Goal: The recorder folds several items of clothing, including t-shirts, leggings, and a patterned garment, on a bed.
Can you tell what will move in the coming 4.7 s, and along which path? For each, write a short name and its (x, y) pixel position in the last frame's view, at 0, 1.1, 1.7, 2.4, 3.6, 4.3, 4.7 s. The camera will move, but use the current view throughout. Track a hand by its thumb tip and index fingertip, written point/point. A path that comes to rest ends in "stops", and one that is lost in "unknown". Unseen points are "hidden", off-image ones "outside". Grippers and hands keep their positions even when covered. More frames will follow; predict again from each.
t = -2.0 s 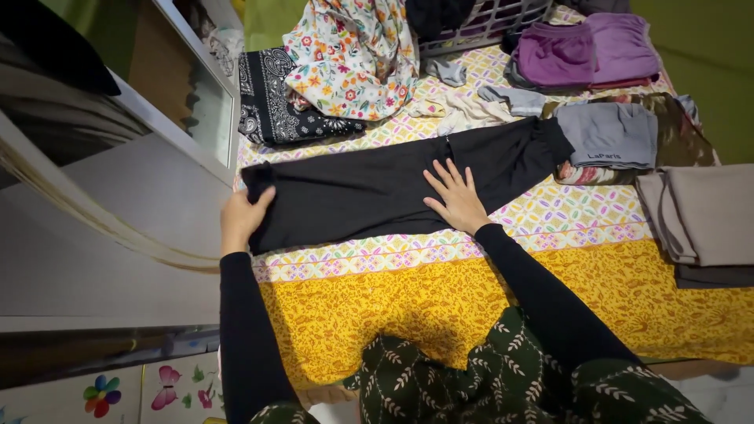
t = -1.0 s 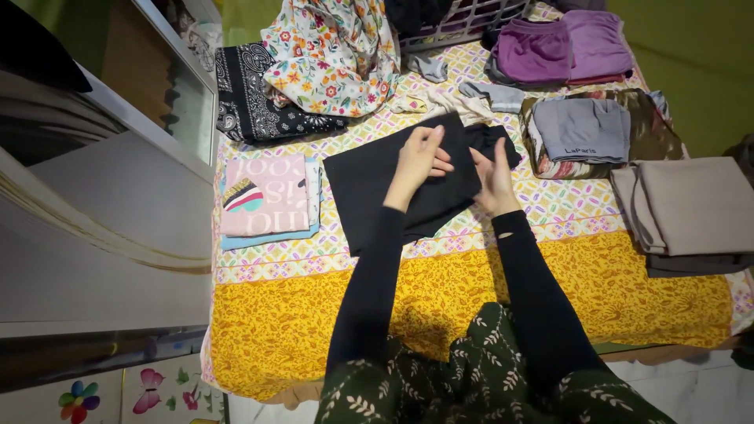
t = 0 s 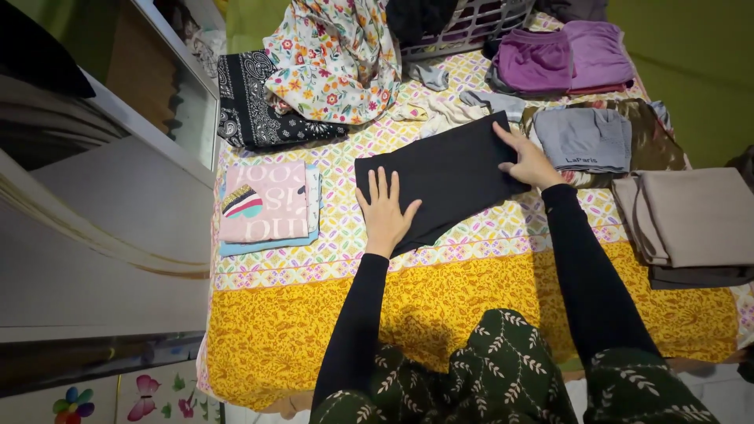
black trousers: (438, 183) (433, 189) (430, 175) (433, 190) (393, 198) (388, 200) (390, 193)
left hand: (418, 200)/(394, 172) (362, 246)/(388, 221) (334, 155)/(330, 157) (455, 208)/(429, 155) (390, 187)/(369, 182) (382, 210)/(356, 212) (379, 207)/(373, 205)
right hand: (495, 171)/(491, 124) (526, 188)/(497, 172) (529, 154)/(528, 140) (489, 189)/(491, 182) (408, 177)/(398, 163) (390, 197)/(386, 169) (380, 260)/(380, 206)

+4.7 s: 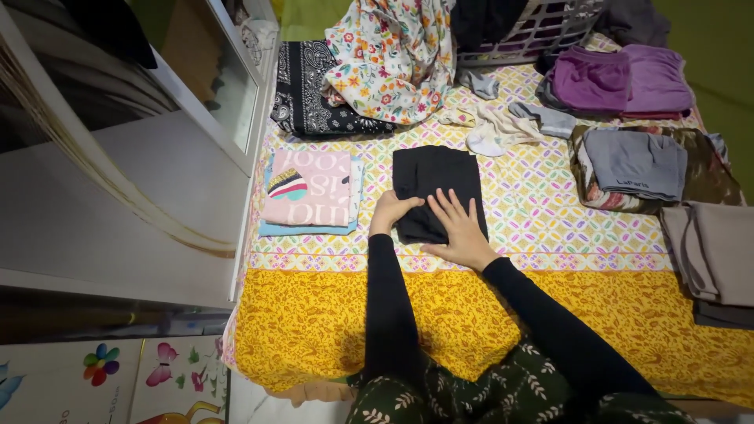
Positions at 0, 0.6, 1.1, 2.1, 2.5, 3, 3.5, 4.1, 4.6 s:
black trousers: (436, 188) (434, 197) (438, 197) (413, 178) (387, 149) (384, 126) (313, 44) (324, 76) (325, 75)
white floral garment: (391, 61) (391, 61) (394, 31) (427, 38) (429, 31) stops
left hand: (421, 201)/(413, 199) (412, 192)/(415, 186) (412, 195)/(414, 178) (392, 175)/(390, 157) (362, 155)/(357, 141) (306, 151)/(329, 129) (263, 183)/(268, 156) (271, 180)/(276, 154) (278, 173)/(286, 147)
right hand: (420, 252)/(427, 199) (414, 143)/(421, 117) (429, 59)/(425, 51) (459, 51)/(474, 12) (416, 186)/(405, 111) (417, 110)/(411, 109) (354, 36)/(345, 44) (366, 68)/(368, 39) (453, 25)/outside

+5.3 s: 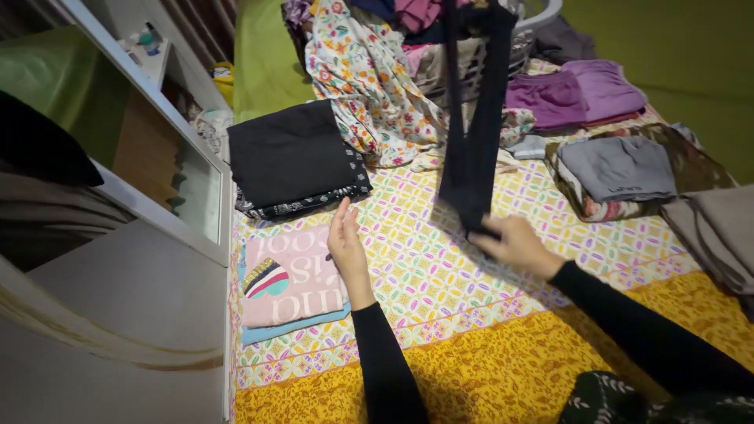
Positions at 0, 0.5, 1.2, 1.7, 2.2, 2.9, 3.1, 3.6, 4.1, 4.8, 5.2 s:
black leggings: (474, 159) (492, 232) (502, 219) (534, 231) (547, 212) (532, 215) (541, 219) (562, 249) (555, 272) (563, 264) (557, 254)
left hand: (345, 215)/(344, 199) (439, 224)/(432, 209) (471, 238)/(460, 234) (465, 237)/(463, 234) (481, 221)/(490, 223) (461, 216)/(444, 203) (437, 213)/(421, 207) (491, 206)/(493, 210) (480, 223)/(479, 214) (529, 236)/(517, 213) (525, 233)/(523, 214)
right hand: (473, 240)/(474, 230) (486, 297)/(483, 277) (479, 249)/(478, 236) (516, 221)/(513, 215) (494, 238)/(506, 220) (546, 192)/(534, 183) (585, 187)/(571, 180) (506, 242)/(504, 198) (504, 243)/(507, 227) (524, 218)/(520, 203) (534, 210)/(535, 198)

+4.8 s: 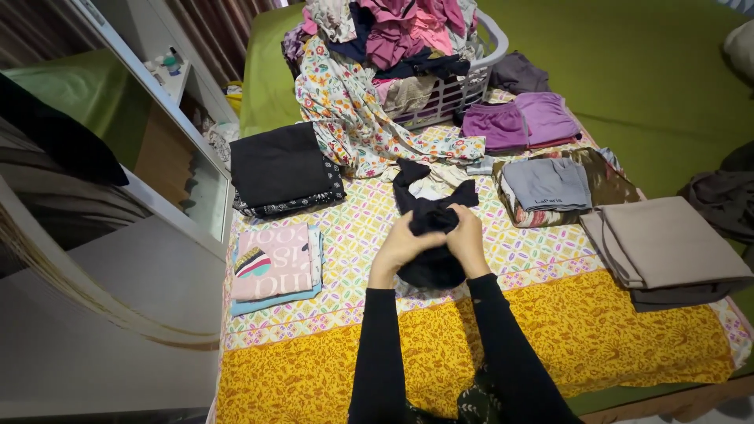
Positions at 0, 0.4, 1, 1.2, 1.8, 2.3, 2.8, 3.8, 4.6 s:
black leggings: (431, 241) (431, 234) (434, 235) (432, 231) (419, 221) (412, 211) (404, 208) (443, 216) (434, 240)
left hand: (437, 230)/(432, 214) (434, 228)/(437, 214) (429, 230)/(424, 211) (411, 222)/(413, 211) (416, 215)/(413, 199) (392, 191)/(407, 183) (410, 204)/(405, 184) (358, 229)/(356, 221) (403, 223)/(404, 219)
right hand: (450, 221)/(446, 208) (459, 215)/(460, 205) (443, 219)/(441, 201) (440, 211)/(434, 195) (438, 199)/(428, 188) (422, 196)/(409, 193) (420, 186)/(425, 196) (503, 185)/(489, 179) (418, 239)/(416, 220)

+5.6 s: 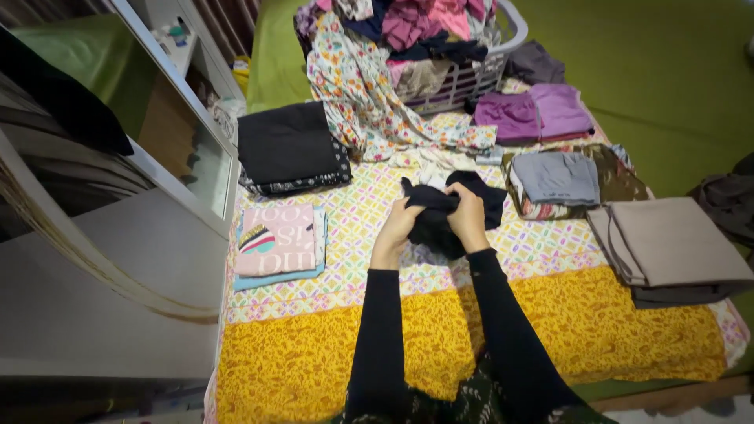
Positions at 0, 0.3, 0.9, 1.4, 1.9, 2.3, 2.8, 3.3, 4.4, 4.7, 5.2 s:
black leggings: (441, 218) (442, 224) (431, 222) (440, 221) (429, 209) (421, 208) (367, 160) (437, 206) (438, 183) (437, 190) (429, 198)
left hand: (428, 204)/(432, 198) (427, 215)/(423, 202) (403, 204)/(401, 190) (422, 213)/(420, 199) (407, 193)/(427, 189) (401, 185)/(409, 180) (300, 140)/(292, 133) (444, 153)/(446, 159) (383, 157)/(373, 149) (382, 149)/(372, 143) (392, 145)/(376, 144)
right hand: (446, 205)/(445, 195) (441, 210)/(445, 199) (427, 211)/(427, 197) (450, 195)/(438, 174) (432, 202)/(427, 193) (443, 172)/(444, 172) (654, 93)/(653, 94) (424, 172)/(410, 153) (487, 150)/(498, 134) (487, 149)/(498, 141) (470, 172)/(437, 159)

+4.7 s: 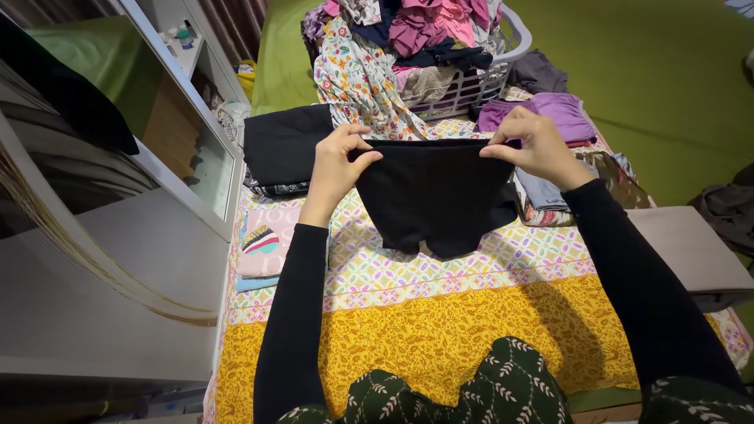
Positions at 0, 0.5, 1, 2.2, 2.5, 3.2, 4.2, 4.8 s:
black leggings: (434, 194) (426, 203) (448, 169) (430, 103) (517, 108) (492, 185) (501, 200) (501, 196)
left hand: (378, 153)/(368, 147) (388, 150)/(373, 149) (401, 158)/(409, 160) (344, 72)/(334, 80) (369, 153)/(357, 168) (462, 164)/(461, 149) (361, 216)/(362, 215) (392, 258)/(384, 242)
right hand: (484, 154)/(496, 145) (467, 176)/(434, 163) (481, 127)/(452, 92) (592, 25)/(602, 22) (701, 55)/(706, 45) (599, 148)/(583, 126) (460, 220)/(465, 198) (512, 205)/(493, 192)

